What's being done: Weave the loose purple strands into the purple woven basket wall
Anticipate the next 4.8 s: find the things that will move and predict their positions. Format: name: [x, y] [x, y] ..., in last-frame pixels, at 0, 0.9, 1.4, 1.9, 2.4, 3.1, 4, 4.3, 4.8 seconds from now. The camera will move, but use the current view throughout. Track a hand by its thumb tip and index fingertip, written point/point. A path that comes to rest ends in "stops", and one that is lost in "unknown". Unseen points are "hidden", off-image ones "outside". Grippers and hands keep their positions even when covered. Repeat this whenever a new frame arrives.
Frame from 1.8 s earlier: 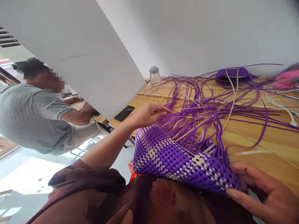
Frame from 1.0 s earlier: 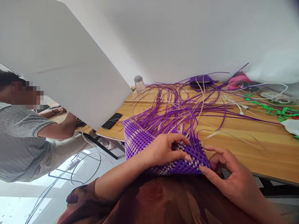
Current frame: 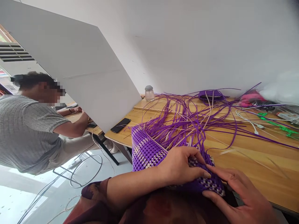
purple and cream woven basket: [171, 163] [167, 161] [167, 162] [168, 161] [166, 159] [167, 160] [170, 164] [168, 163] [170, 161]
left hand: [214, 175]/[206, 166] [207, 178]/[201, 167] [204, 176]/[200, 168] [207, 179]/[201, 170] [208, 179]/[200, 168] [209, 182]/[200, 170] [213, 185]/[202, 172] [213, 186]/[202, 172] [215, 179]/[203, 167]
right hand: [209, 190]/[211, 169] [203, 188]/[210, 174] [205, 189]/[211, 178] [212, 181]/[210, 167] [204, 108]/[198, 100] [205, 122]/[197, 112] [192, 110]/[191, 104] [215, 132]/[208, 130] [232, 186]/[230, 184]

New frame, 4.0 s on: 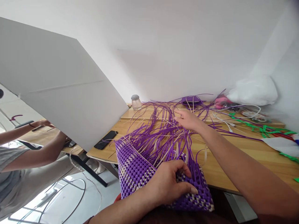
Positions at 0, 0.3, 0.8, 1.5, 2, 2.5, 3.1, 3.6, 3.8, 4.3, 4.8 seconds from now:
purple and cream woven basket: [159, 176] [157, 175] [158, 173] [163, 175] [164, 175] [163, 174] [165, 179] [165, 180] [165, 179] [167, 179] [167, 177]
left hand: [201, 191]/[190, 178] [202, 192]/[191, 178] [202, 184]/[190, 173] [201, 187]/[192, 173] [209, 192]/[206, 185] [207, 184]/[204, 179] [211, 186]/[206, 181] [209, 190]/[206, 183] [213, 189]/[208, 184] [211, 196]/[202, 188] [210, 197]/[203, 187]
right hand: [176, 116]/[174, 110] [196, 136]/[191, 135] [217, 189]/[215, 187] [202, 191]/[202, 170] [203, 191]/[201, 169] [204, 191]/[207, 172] [203, 192]/[197, 166] [201, 195]/[195, 164] [201, 193]/[194, 164] [206, 184]/[193, 169] [204, 181]/[194, 179]

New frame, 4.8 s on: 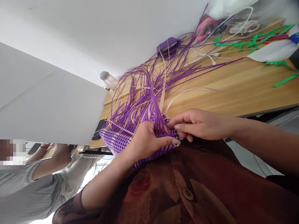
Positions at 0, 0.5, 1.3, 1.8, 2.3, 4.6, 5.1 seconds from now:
purple and cream woven basket: [139, 142] [139, 140] [139, 138] [137, 140] [137, 142] [128, 146] [129, 147]
long purple plastic strand: hidden hidden [165, 100] [165, 103] hidden hidden [195, 106]
left hand: [179, 141]/[176, 135] [176, 141]/[175, 135] [172, 145]/[171, 139] [172, 148]/[170, 141] [173, 152]/[170, 146] [163, 139]/[160, 131] [163, 134]/[161, 125]
right hand: [174, 130]/[168, 131] [167, 123]/[173, 125] [159, 120]/[168, 123] [166, 131]/[165, 129] unknown

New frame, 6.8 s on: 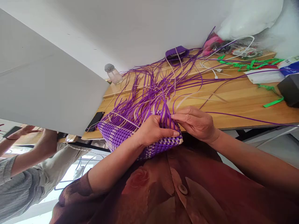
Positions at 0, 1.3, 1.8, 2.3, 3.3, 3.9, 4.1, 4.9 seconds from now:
long purple plastic strand: [229, 115] [218, 107] [217, 116] [222, 120] [218, 117] [226, 119] [224, 126] [181, 139]
left hand: [182, 136]/[177, 131] [183, 137]/[177, 133] [180, 137]/[177, 133] [180, 138]/[177, 135] [182, 137]/[175, 134] [180, 137]/[171, 136] [180, 137]/[172, 135] [174, 128]/[170, 130]
right hand: [179, 120]/[172, 118] [190, 132]/[178, 132] [186, 131]/[175, 121] [179, 131]/[173, 126] [171, 126]/[167, 125] [175, 131]/[177, 135] [168, 119]/[170, 120] [176, 135]/[176, 131]

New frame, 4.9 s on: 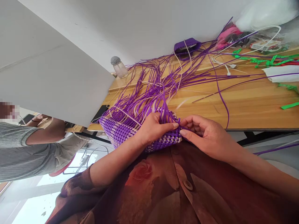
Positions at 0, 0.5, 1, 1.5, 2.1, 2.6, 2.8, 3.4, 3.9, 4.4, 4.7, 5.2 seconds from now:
purple and cream woven basket: [140, 133] [141, 132] [140, 133] [140, 134] [139, 133] [139, 134] [139, 134] [139, 134] [139, 134] [140, 134] [139, 134] [153, 127]
long purple plastic strand: [186, 137] [186, 140] [187, 139] [188, 144] [189, 143] [189, 142] [186, 141] [179, 129] [182, 127] [185, 129] [184, 129] [212, 131]
left hand: [179, 125]/[174, 126] [181, 127]/[175, 127] [181, 127]/[177, 125] [178, 127]/[175, 125] [177, 125]/[171, 127] [179, 127]/[174, 126] [178, 127]/[176, 123] [176, 132]/[177, 117] [164, 121]/[157, 107] [181, 150]/[170, 135] [185, 154]/[168, 142] [205, 160]/[195, 144]
right hand: [181, 132]/[180, 128] [178, 131]/[177, 125] [178, 130]/[178, 128] [179, 134]/[178, 130] [177, 132]/[181, 136] [174, 130]/[183, 137] [174, 130]/[177, 131] [182, 133]/[182, 137] [177, 131]/[179, 134] [180, 136]/[183, 137] [178, 134]/[181, 136] [205, 138]/[206, 143]

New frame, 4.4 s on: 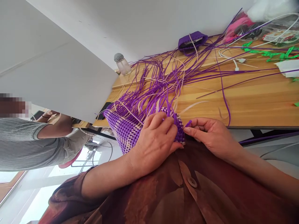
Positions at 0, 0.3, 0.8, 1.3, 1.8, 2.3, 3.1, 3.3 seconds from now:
purple and cream woven basket: [143, 129] [142, 129] [156, 123] [140, 127] [140, 128] [139, 129] [138, 129] [137, 129]
long purple plastic strand: [188, 125] [187, 125] [216, 127] [176, 115] [178, 118] [174, 123] [172, 123] [170, 124]
left hand: [183, 146]/[173, 131] [187, 150]/[170, 138] [208, 156]/[198, 140] [184, 153]/[168, 122] [181, 146]/[175, 130] [176, 136]/[171, 135] [175, 135]/[166, 134] [171, 133]/[164, 132]
right hand: [182, 132]/[185, 133] [181, 130]/[184, 133] [209, 134]/[210, 139] [172, 123]/[180, 126] [174, 123]/[178, 128] [172, 127]/[174, 127] [168, 127]/[170, 123] [169, 129]/[171, 129]

